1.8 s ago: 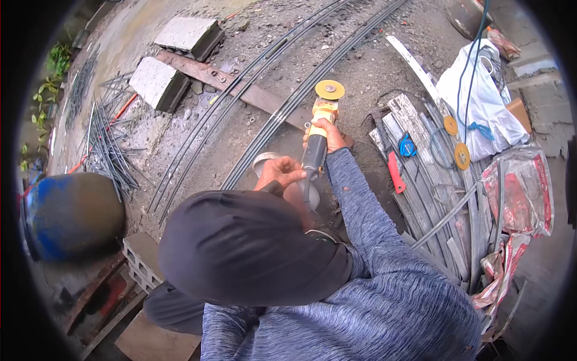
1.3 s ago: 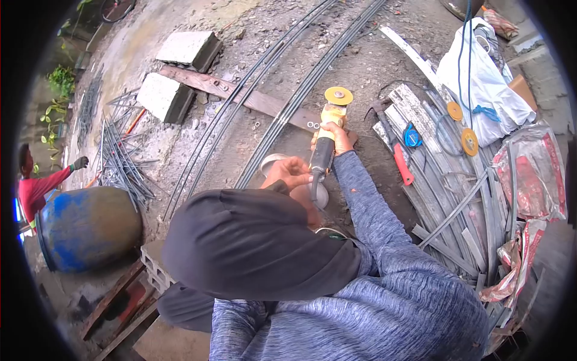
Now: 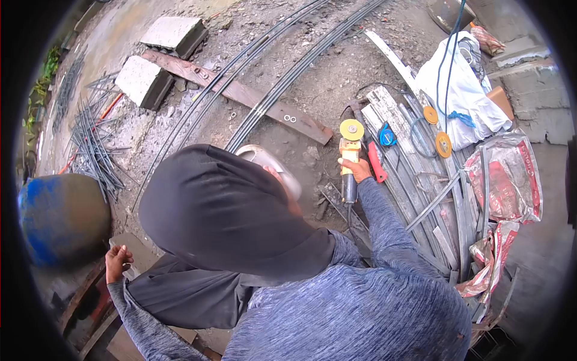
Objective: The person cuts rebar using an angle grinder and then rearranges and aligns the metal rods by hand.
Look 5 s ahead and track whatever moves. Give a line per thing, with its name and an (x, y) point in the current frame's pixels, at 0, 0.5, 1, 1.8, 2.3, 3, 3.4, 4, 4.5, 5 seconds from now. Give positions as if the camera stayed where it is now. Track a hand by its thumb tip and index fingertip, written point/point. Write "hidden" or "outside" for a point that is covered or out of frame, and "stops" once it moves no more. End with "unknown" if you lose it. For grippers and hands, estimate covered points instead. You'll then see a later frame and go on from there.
yellow angle grinder: (350, 158) (345, 169) (347, 165) (330, 151) (329, 155) (327, 156) stops
left hand: (123, 245)/(125, 250) (124, 250)/(125, 258) (124, 251)/(126, 257) (123, 251)/(125, 255) (124, 252)/(126, 258) (124, 254)/(126, 259) (124, 257)/(127, 261) (146, 216)/(142, 214) (203, 186)/(202, 189) (196, 184)/(193, 190)
right hand: (341, 162)/(343, 161) (335, 173)/(341, 170) (341, 169)/(346, 166) (323, 155)/(329, 149) (323, 160)/(327, 154) (320, 162)/(327, 155) (317, 161)/(328, 154) (316, 144)/(319, 137) (263, 94)/(268, 88) (267, 94)/(272, 86)

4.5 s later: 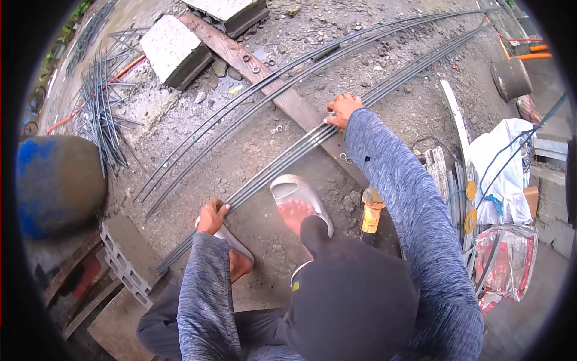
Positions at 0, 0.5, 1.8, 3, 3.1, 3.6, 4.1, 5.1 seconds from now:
short rebar piece: hidden (243, 178) (182, 197) (121, 270) (125, 267) (101, 223) (178, 239) hidden
long rebar rod: hidden (402, 61) (431, 29) (419, 47) (417, 42) (378, 56) stops
left hand: (227, 206)/(223, 207) (219, 203)/(214, 207) (144, 247)/(133, 251) (127, 276)/(109, 283) (133, 276)/(115, 282) (165, 208)/(139, 211) (184, 234)/(176, 242) (183, 189)/(177, 179)
right hand: (326, 120)/(331, 112) (329, 122)/(336, 112) (328, 102)/(343, 84) (314, 135)/(329, 116) (310, 132)/(323, 113) (291, 106)/(300, 95) (287, 110)/(303, 92) (298, 188)/(300, 184)

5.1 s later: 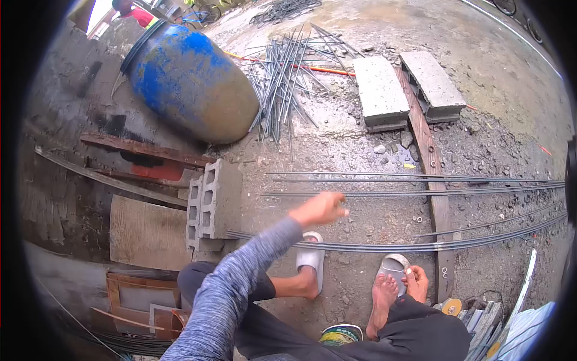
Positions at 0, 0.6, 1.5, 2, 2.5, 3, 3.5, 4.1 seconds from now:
short rebar piece: hidden hidden (365, 246) (365, 250) (361, 250) (398, 253) (342, 248) (310, 119)
left hand: (346, 212)/(342, 200) (351, 260)/(347, 250) (351, 246)/(341, 242) (354, 249)/(335, 257) (363, 249)/(344, 257) (426, 253)/(413, 252) (355, 247)/(341, 247) (285, 167)/(281, 181)
right hand: (408, 271)/(410, 269) (382, 281)/(382, 284) (454, 245)/(463, 239) (465, 244)/(474, 238) (451, 240)/(462, 226) (450, 237)/(462, 226) (449, 238)/(462, 230) (450, 239)/(463, 233)

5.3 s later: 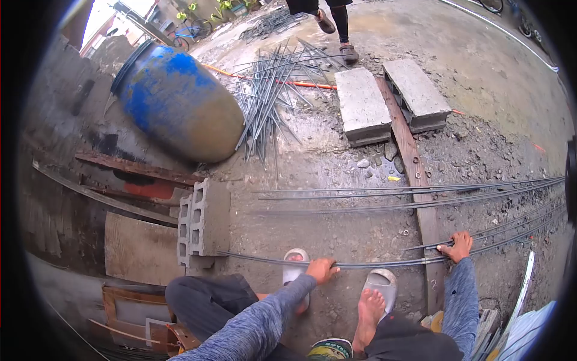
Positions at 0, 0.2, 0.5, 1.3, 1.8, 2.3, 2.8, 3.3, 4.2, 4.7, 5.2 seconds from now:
short rebar piece: (323, 264) (322, 263) (319, 263) (320, 265) (318, 263) (322, 263) (324, 263) (339, 263) (357, 260) (354, 265) (375, 238)
left hand: (339, 270)/(333, 264) (339, 270)/(334, 264) (338, 270)/(333, 265) (340, 271)/(334, 264) (339, 270)/(333, 265) (341, 268)/(333, 265) (341, 268)/(334, 266) (339, 267)/(334, 266) (340, 261)/(329, 262) (350, 264)/(333, 270) (386, 246)/(371, 240)

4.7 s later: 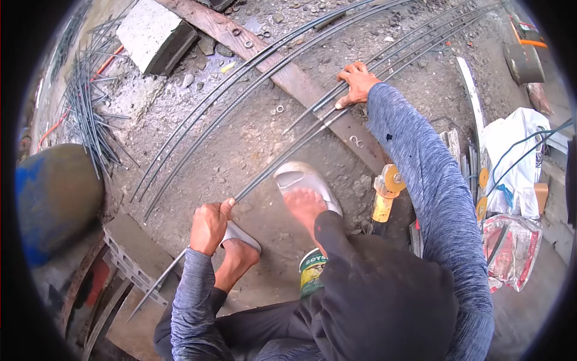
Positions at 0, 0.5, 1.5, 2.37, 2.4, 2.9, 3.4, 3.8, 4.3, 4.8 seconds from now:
short rebar piece: (230, 205) (184, 187) hidden hidden hidden hidden hidden hidden hidden hidden
short rebar piece: (248, 190) (248, 190) (248, 190) (243, 197) (243, 197) (242, 199) (246, 195) (213, 208) (194, 94) (219, 166)
left hand: (232, 201)/(225, 218) (228, 168)/(202, 178) (94, 110)/(89, 110) (242, 199)/(235, 203) (242, 198)/(235, 204) (239, 194)/(238, 205) (227, 213)/(220, 218) (202, 219)/(189, 231) (196, 148)/(183, 143) (207, 202)/(196, 206)
right hand: (341, 110)/(338, 78) (340, 109)/(342, 80) (345, 108)/(346, 82) (347, 116)/(352, 98) (346, 116)/(351, 97) (344, 108)/(344, 74) (350, 102)/(344, 78) (352, 100)/(346, 79) (351, 83)/(346, 63) (339, 98)/(341, 65)

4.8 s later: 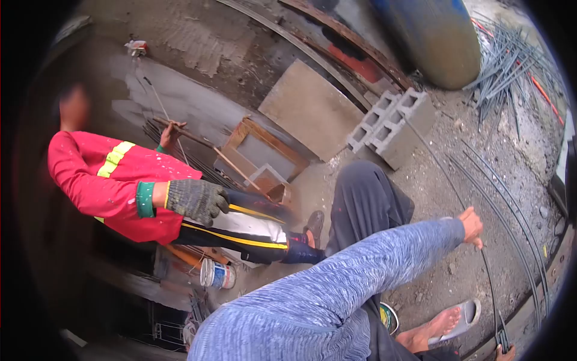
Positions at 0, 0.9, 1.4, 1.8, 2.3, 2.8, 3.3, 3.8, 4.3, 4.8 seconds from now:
short rebar piece: (474, 230) (550, 232) (489, 231) (502, 225) (534, 52) hidden hidden hidden hidden hidden
left hand: (478, 250)/(472, 233) (519, 283)/(519, 270) (484, 241)/(476, 229) (489, 219)/(477, 211) (551, 131)/(545, 102) (477, 173)/(465, 169) (487, 193)/(481, 173) (468, 177)/(456, 167) (467, 181)/(450, 173) (462, 182)/(448, 171)

